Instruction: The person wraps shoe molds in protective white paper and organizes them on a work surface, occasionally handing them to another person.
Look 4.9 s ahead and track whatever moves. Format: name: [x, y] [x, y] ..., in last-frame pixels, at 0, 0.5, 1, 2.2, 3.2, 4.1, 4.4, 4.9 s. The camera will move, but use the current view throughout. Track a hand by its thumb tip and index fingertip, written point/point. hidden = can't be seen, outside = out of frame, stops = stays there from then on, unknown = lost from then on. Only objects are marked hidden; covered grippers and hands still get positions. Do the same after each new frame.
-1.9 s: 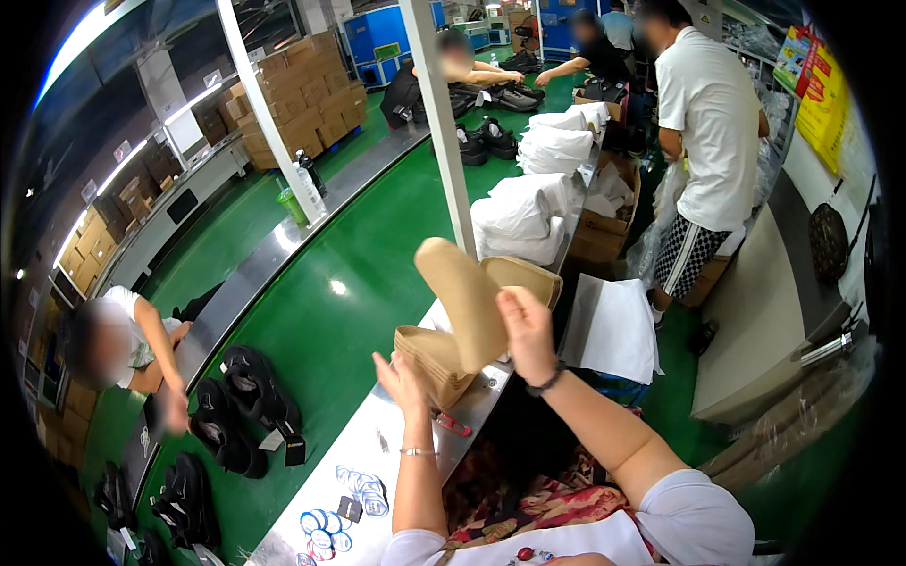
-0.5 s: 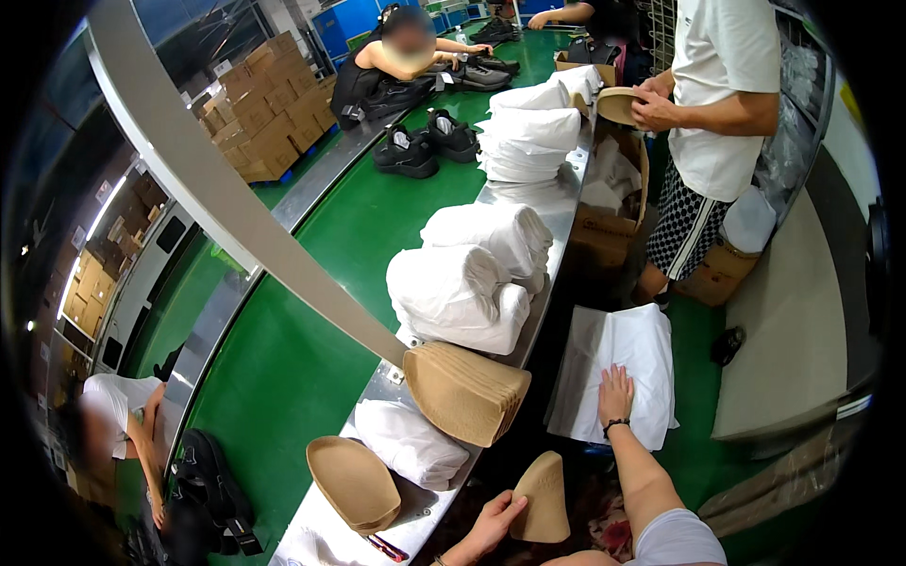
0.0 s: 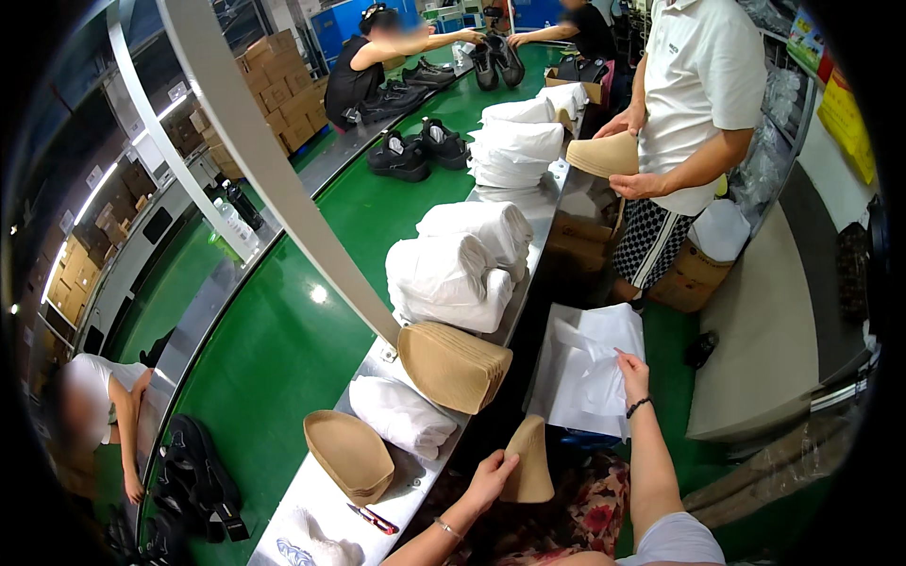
tan cardboard shoe mold: [528, 461] [529, 453] [531, 441] hidden hidden hidden hidden hidden
white wrapping paper sheet: [595, 368] [576, 485] [563, 520] [473, 523] [490, 495] [496, 485] stops
shoe mold wrapped in white paper: [439, 265] [439, 265] [439, 265] [432, 271] [579, 63] [592, 133] [523, 84] [523, 84]
shoe mold wrapped in white paper: [477, 226] [477, 226] [477, 226] [477, 226] [477, 226] [477, 226] [477, 226] [476, 205]
left hand: [517, 456]/[518, 464] [544, 437]/[552, 427] [535, 466]/[542, 459] [445, 495]/[442, 465] [464, 488]/[460, 462] [469, 481]/[464, 456] [475, 481]/[470, 454] [478, 481]/[474, 455]
right hand: [619, 360]/[616, 359] [576, 487]/[576, 478] [574, 440]/[581, 410] [452, 270]/[477, 231] [597, 59]/[637, 72] [611, 119]/[642, 121] [544, 148]/[573, 114] [515, 208]/[524, 181]

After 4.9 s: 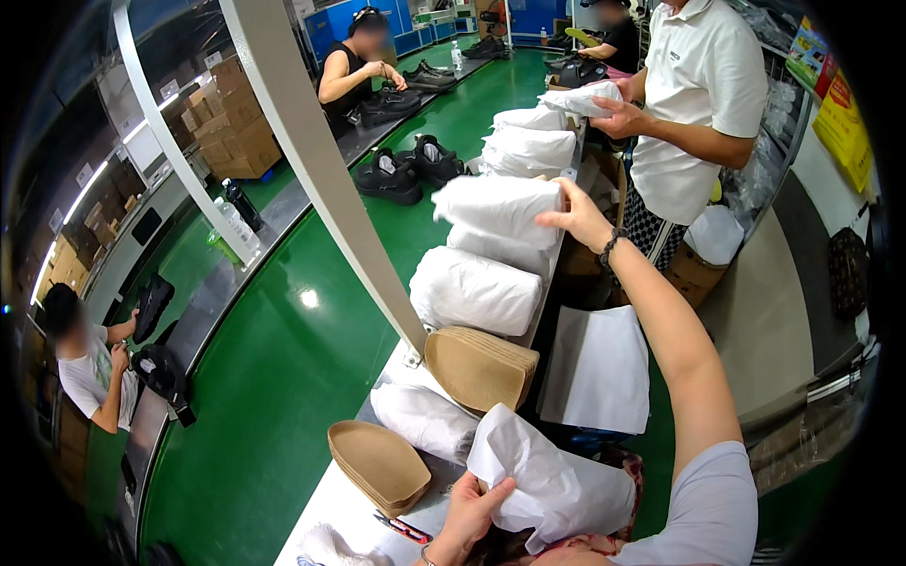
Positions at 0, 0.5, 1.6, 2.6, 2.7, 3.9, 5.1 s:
white wrapping paper sheet: [545, 481] [553, 479] [551, 482] [564, 465] [569, 466] [578, 517] [622, 473]
shoe mold wrapped in white paper: [501, 207] [510, 183] [492, 232] [502, 242] stops
left hand: [513, 480]/[505, 455] [520, 480]/[511, 454] [518, 480]/[511, 456] [532, 453]/[524, 420] [536, 455]/[529, 422] [521, 494]/[537, 467] [498, 449]/[502, 445]
right hand: [541, 211]/[547, 185] [550, 197]/[556, 185] [560, 207]/[552, 201] [571, 454]/[572, 387] [567, 454]/[572, 385] [561, 505]/[568, 454] [591, 466]/[553, 461]

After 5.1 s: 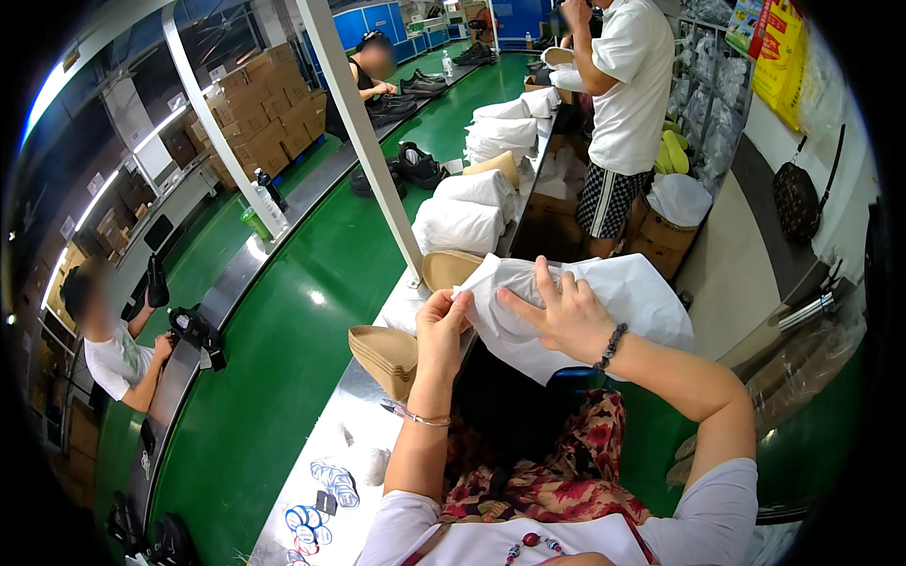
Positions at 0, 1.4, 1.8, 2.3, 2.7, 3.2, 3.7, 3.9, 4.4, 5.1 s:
tan cardboard shoe mold: hidden [488, 300] [482, 312] [470, 304] [466, 302] [449, 297] [474, 296] [461, 286] [539, 231] [544, 291]
white wrapping paper sheet: [566, 318] [498, 318] [497, 331] [472, 307] [469, 305] [451, 298] [474, 296] [461, 286] [539, 231] [544, 291]
left hand: [470, 292]/[474, 294] [450, 337]/[485, 303] [471, 366]/[503, 321] [462, 324]/[480, 300] [443, 318]/[472, 293] [454, 323]/[474, 294] [476, 330]/[495, 293] [473, 309]/[480, 288] [491, 251]/[462, 235] [463, 288]/[485, 295]
right hand: [547, 327]/[505, 289] [540, 295]/[514, 295] [531, 301]/[511, 278] [528, 376]/[539, 293] [536, 346]/[533, 322] [520, 330]/[523, 306] [557, 295]/[522, 284] [563, 295]/[543, 280] [566, 284]/[591, 238] [577, 309]/[587, 275]

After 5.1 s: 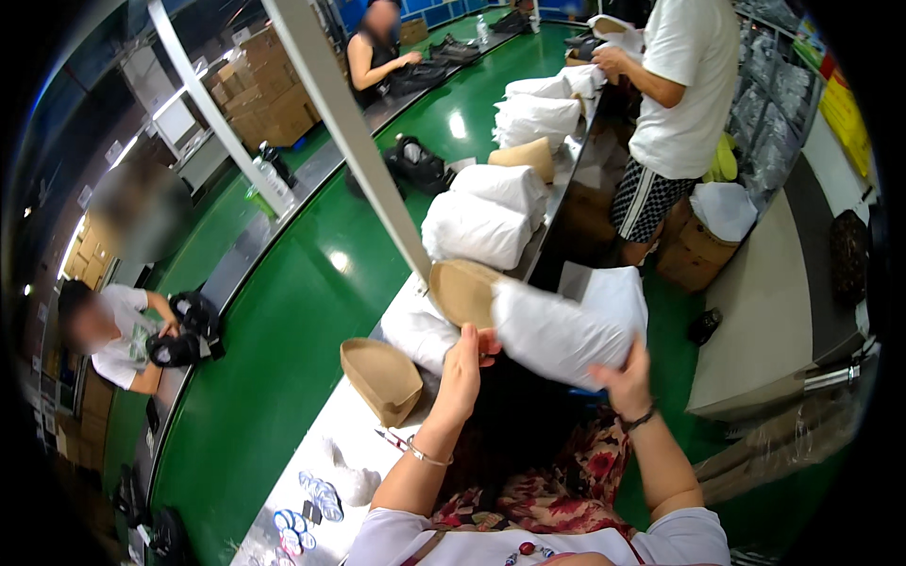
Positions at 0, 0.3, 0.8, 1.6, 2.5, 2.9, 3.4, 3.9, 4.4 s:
tan cardboard shoe mold: [562, 334] [564, 311] [418, 330] [397, 382] hidden hidden hidden hidden hidden
white wrapping paper sheet: [562, 334] [564, 311] [418, 330] [397, 382] hidden hidden hidden hidden hidden
stack of tan shoe molds: [381, 378] [381, 378] [388, 375] [331, 384] [371, 376] [334, 409] [360, 436] [373, 427] [405, 401]
tan cardboard shoe mold: hidden hidden hidden hidden hidden hidden [345, 431] [356, 418] [299, 427]
left hand: [464, 326]/[491, 330] [407, 384]/[401, 376] [382, 381]/[341, 369] [311, 407]/[320, 391] [294, 412]/[309, 380] [277, 423]/[291, 417] [326, 425]/[338, 428] [332, 411]/[347, 415] [278, 415]/[291, 417]
right hand: [597, 363]/[617, 319] [595, 344]/[619, 300] [445, 360]/[474, 311] [419, 407]/[438, 365] [402, 416]/[401, 366] [383, 433]/[378, 373] [350, 400]/[344, 349] [337, 371]/[332, 350] [362, 345]/[364, 325]

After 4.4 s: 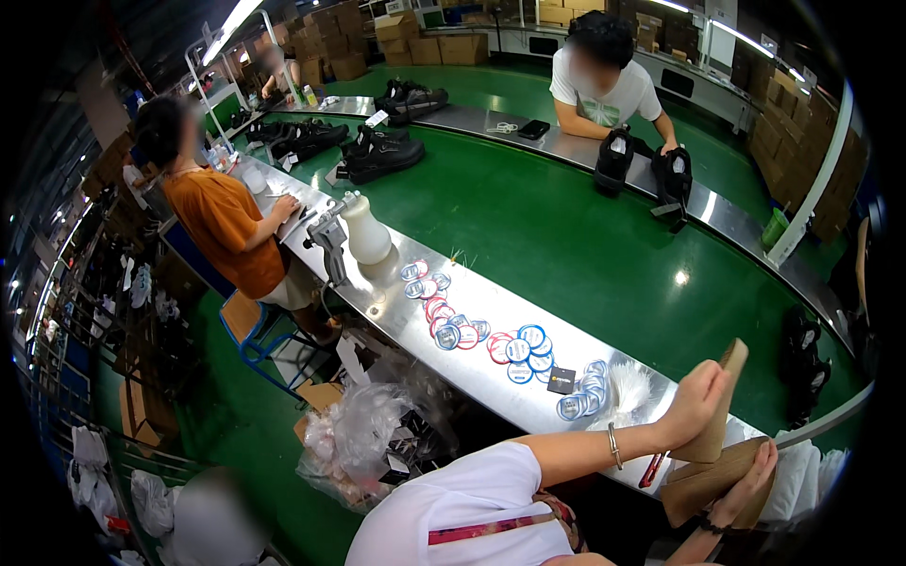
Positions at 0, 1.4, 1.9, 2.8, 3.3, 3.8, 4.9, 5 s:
stack of tan shoe molds: [712, 481] [672, 437] stops
tan cardboard shoe mold: [715, 405] [706, 398] [721, 545] [699, 548] [696, 554] [694, 557] [624, 541] [623, 539]
left hand: [728, 384]/[721, 393] [694, 357]/[697, 368] [720, 520]/[718, 527] [698, 531]/[692, 538] [698, 535]/[690, 541] [698, 537]/[691, 543] [633, 527]/[626, 529] [634, 526]/[624, 526]
right hand: [765, 444]/[766, 432] [747, 463]/[754, 441] outside/[720, 558] unknown

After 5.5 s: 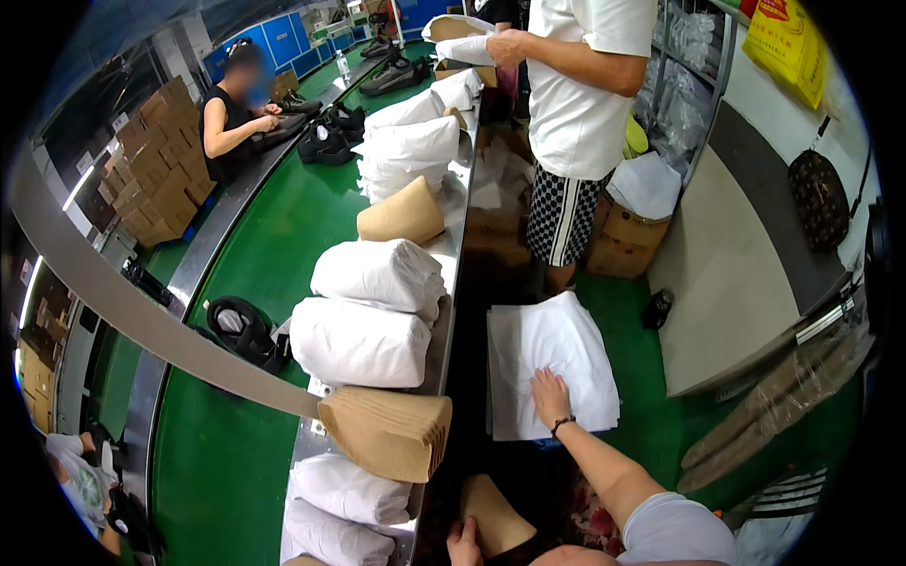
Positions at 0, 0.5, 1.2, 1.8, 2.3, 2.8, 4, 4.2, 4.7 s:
tan cardboard shoe mold: [493, 518] [509, 495] [526, 509] [473, 502] hidden hidden hidden hidden hidden
white wrapping paper sheet: [558, 365] [567, 381] outside outside outside outside outside outside outside
left hand: [485, 528]/[473, 511] [492, 503]/[497, 501] [524, 531]/[534, 518] [499, 559]/[498, 533] [511, 562]/[516, 539] [468, 545]/[469, 519] [482, 558]/[469, 530] [450, 565]/[447, 534] [402, 550]/[470, 520]
right hand: [535, 390]/[533, 377] [587, 401]/[577, 394] [549, 527]/[563, 492] [489, 544]/[509, 495] [498, 548]/[507, 472] [536, 546]/[508, 519] outside/[486, 526] [516, 547]/[507, 495] outside/[503, 562]

